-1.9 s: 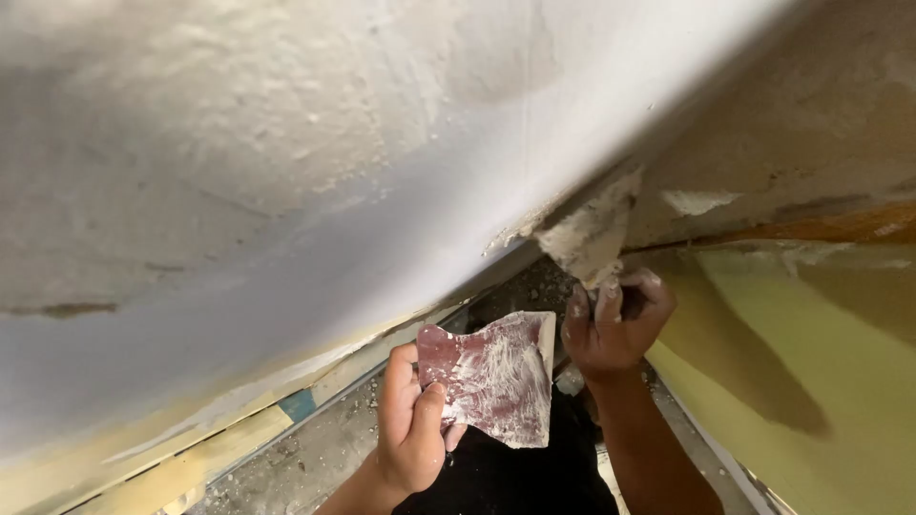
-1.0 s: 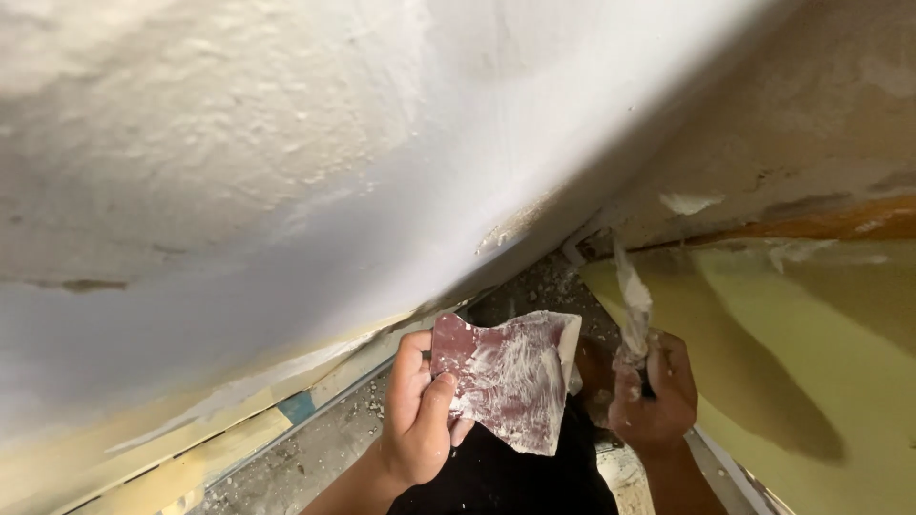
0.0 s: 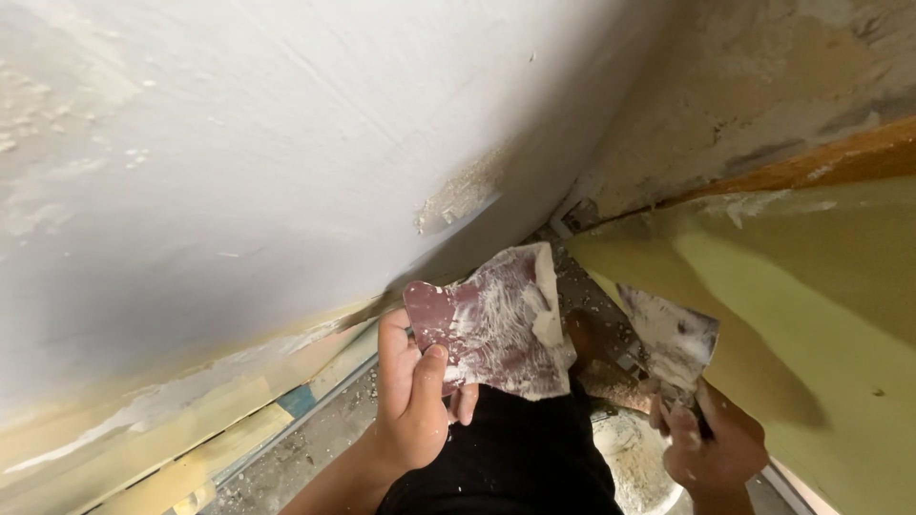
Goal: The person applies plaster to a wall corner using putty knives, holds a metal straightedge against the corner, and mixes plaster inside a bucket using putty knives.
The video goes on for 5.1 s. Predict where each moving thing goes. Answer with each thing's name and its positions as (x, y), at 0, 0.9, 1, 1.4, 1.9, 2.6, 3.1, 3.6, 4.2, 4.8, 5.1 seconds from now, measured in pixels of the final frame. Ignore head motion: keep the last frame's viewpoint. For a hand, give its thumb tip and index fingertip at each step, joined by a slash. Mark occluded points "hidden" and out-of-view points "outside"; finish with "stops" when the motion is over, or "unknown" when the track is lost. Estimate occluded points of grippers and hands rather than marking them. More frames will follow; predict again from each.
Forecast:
maroon plastic scraper: (491, 325) (487, 340) (486, 349) (472, 358) (474, 353) (489, 352) (495, 354) (493, 370) (488, 372) (490, 357) (495, 356)
metal putty knife with handle: (673, 351) (627, 343) (625, 287) (555, 223) (546, 220) (540, 229) (547, 237) (546, 246) (532, 237) (595, 333) (609, 349)
left hand: (438, 347)/(439, 311) (439, 353)/(444, 324) (430, 356)/(438, 328) (417, 363)/(427, 339) (414, 358)/(424, 332) (434, 364)/(441, 336) (436, 362)/(446, 329) (440, 368)/(453, 340) (430, 368)/(445, 342) (427, 364)/(444, 336) (424, 359)/(442, 326)
right hand: (679, 402)/(673, 380) (654, 392)/(667, 364) (645, 345)/(660, 310) (562, 269)/(578, 256) (558, 266)/(572, 253) (555, 277)/(564, 259) (568, 290)/(574, 264) (559, 310)/(576, 289) (541, 309)/(553, 280) (624, 391)/(636, 363) (639, 408)/(649, 389)

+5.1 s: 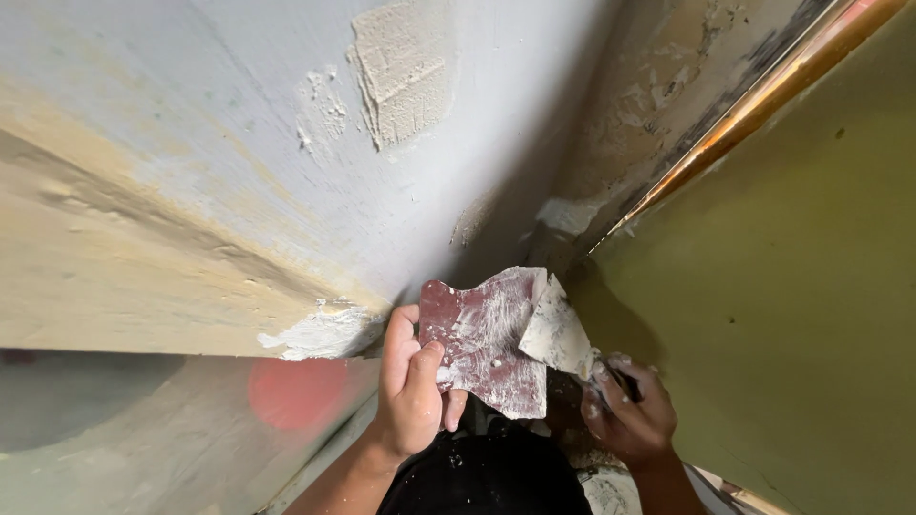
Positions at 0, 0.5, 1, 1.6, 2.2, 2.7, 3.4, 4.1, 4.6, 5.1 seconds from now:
maroon plastic scraper: (485, 338) (496, 337) (488, 308) (480, 334) (460, 367) (460, 367) (450, 358) (445, 358) (444, 360) (458, 349)
metal putty knife with handle: (567, 342) (585, 339) (601, 389) (563, 397) (507, 260) (493, 257) (496, 251) (504, 270) (498, 250) (553, 310)
left hand: (433, 341)/(445, 318) (445, 339)/(459, 318) (444, 334)/(452, 314) (442, 355)/(445, 335) (416, 383)/(422, 360) (416, 380)/(421, 358) (408, 372)/(414, 347) (404, 376)/(410, 350) (401, 376)/(408, 352) (415, 363)/(421, 338)
right hand: (591, 386)/(597, 369) (618, 382)/(620, 366) (662, 440)/(648, 408) (627, 429)/(602, 402) (518, 302)/(529, 284) (508, 297)/(517, 283) (494, 304)/(509, 281) (497, 314)/(514, 294) (491, 311)/(510, 287) (550, 354)/(550, 317)

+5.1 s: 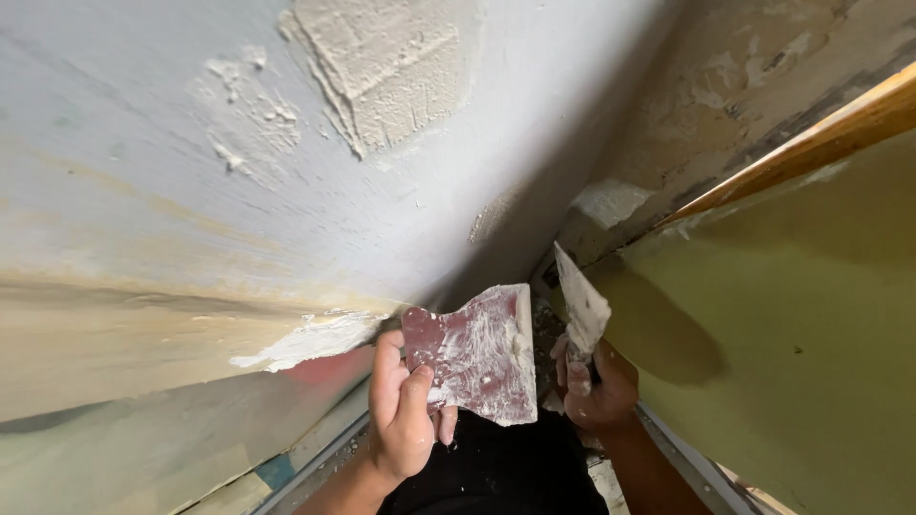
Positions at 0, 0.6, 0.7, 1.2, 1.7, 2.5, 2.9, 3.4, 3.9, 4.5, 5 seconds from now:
maroon plastic scraper: (472, 355) (498, 341) (496, 338) (511, 312) (515, 320) (479, 361) (465, 368) (470, 365) stops
metal putty knife with handle: (582, 312) (587, 344) (592, 346) (663, 371) (586, 390) (588, 281) (538, 233) (529, 234) (524, 244) (538, 241) (526, 235)
left hand: (424, 366)/(432, 339) (440, 340)/(456, 309) (437, 339)/(455, 309) (466, 342)/(468, 314) (483, 362)/(481, 335) (436, 373)/(442, 350) (421, 381)/(427, 354) (425, 375)/(431, 350) (423, 372)/(431, 345) stops
right hand: (574, 360)/(579, 319) (612, 375)/(621, 359) (617, 377)/(628, 359) (691, 431)/(651, 421) (644, 430)/(612, 464) (599, 329)/(613, 303) (535, 282)/(556, 260) (532, 284)/(542, 266) (528, 290)/(549, 266) (528, 294)/(549, 273) (536, 280)/(552, 264)

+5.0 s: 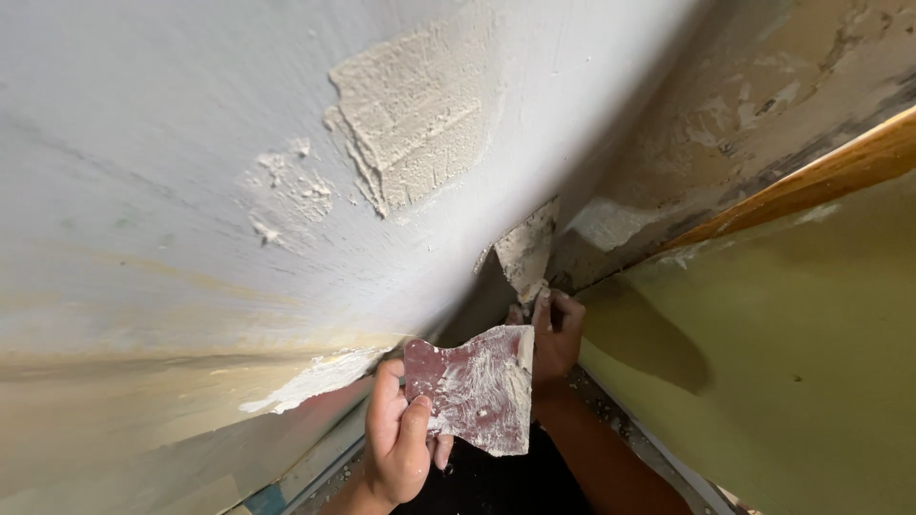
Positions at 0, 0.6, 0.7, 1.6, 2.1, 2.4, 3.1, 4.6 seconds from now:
maroon plastic scraper: (471, 389) (477, 381) (476, 382) (480, 387) (479, 388) (481, 391) (472, 387) (534, 399)
metal putty knife with handle: (527, 262) (519, 279) (533, 280) (525, 264) (509, 271) (518, 266) (527, 305) (632, 368)
left hand: (424, 398)/(433, 372) (428, 389)/(438, 362) (427, 389)/(437, 363) (431, 394)/(441, 372) (430, 394)/(443, 371) (428, 396)/(442, 368) (422, 391)/(434, 365) (478, 382)/(499, 361)
right hand: (537, 306)/(552, 290) (505, 335)/(521, 313) (515, 331)/(532, 308) (516, 318)/(532, 292) (499, 327)/(512, 297) (510, 323)/(525, 294) (528, 374)/(535, 340) (650, 413)/(665, 391)

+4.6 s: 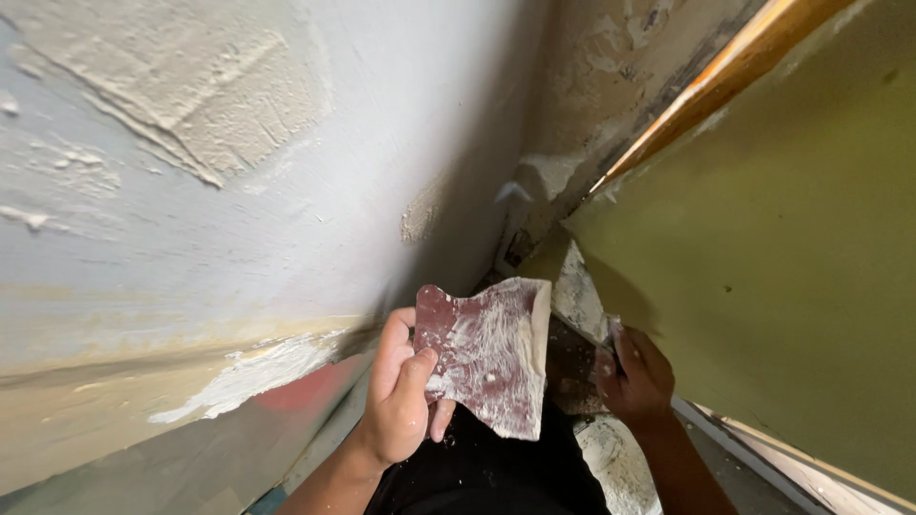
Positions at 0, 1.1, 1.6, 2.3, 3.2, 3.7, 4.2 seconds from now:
maroon plastic scraper: (485, 352) (457, 343) (452, 356) (438, 361) (444, 357) (438, 355) (430, 358)
metal putty knife with handle: (584, 305) (528, 384) (539, 323) (472, 207) (468, 226) (465, 231) (473, 224)
left hand: (428, 346)/(447, 322) (429, 389)/(430, 362) (415, 373)/(420, 348) (392, 373)/(400, 346) (396, 367)/(407, 339) (391, 365)/(403, 339) (383, 371)/(393, 344)
right hand: (606, 344)/(617, 321) (577, 436)/(555, 401) (555, 397)/(559, 356) (492, 258)/(499, 251) (484, 256)/(491, 260) (430, 320)/(445, 303) (446, 290)/(462, 272)

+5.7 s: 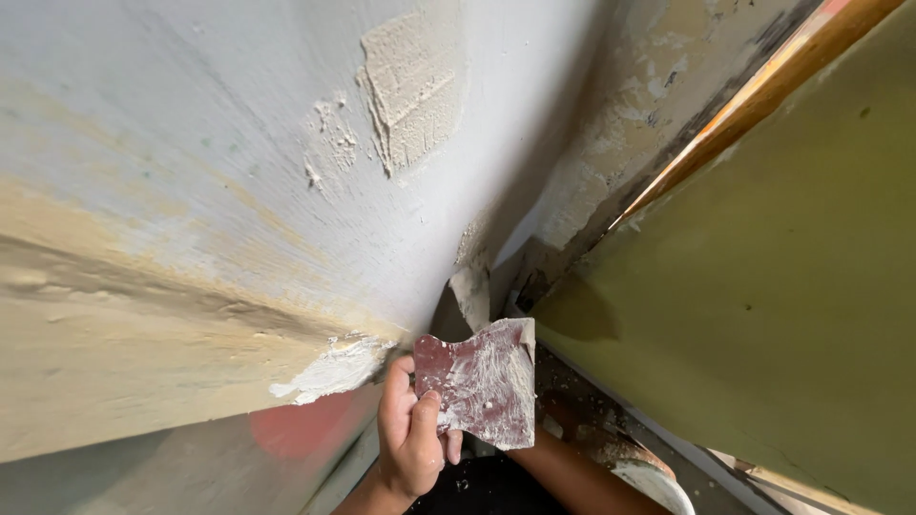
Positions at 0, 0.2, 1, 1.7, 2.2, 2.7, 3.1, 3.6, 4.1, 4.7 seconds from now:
maroon plastic scraper: (477, 382) (477, 382) (461, 379) (489, 365) (486, 357) (492, 341) (480, 344) (472, 366) stops
metal putty knife with handle: (472, 298) (503, 262) (506, 299) (561, 352) (626, 360) (569, 402) (540, 388) (541, 266) (518, 251) (511, 245)
left hand: (432, 392)/(443, 365) (430, 392)/(439, 366) (416, 395)/(421, 364) (440, 376)/(449, 348) (438, 371)/(447, 350) (463, 378)/(461, 357) (456, 381)/(454, 356) (434, 383)/(437, 358) stops
right hand: (447, 376)/(454, 348) (475, 336)/(490, 306) (513, 359)/(521, 326) (592, 389)/(599, 363) (648, 402)/(648, 376) (629, 441)/(609, 478) (601, 415)/(577, 443) (561, 316)/(570, 291) (526, 305)/(540, 279) (513, 302)/(527, 275)

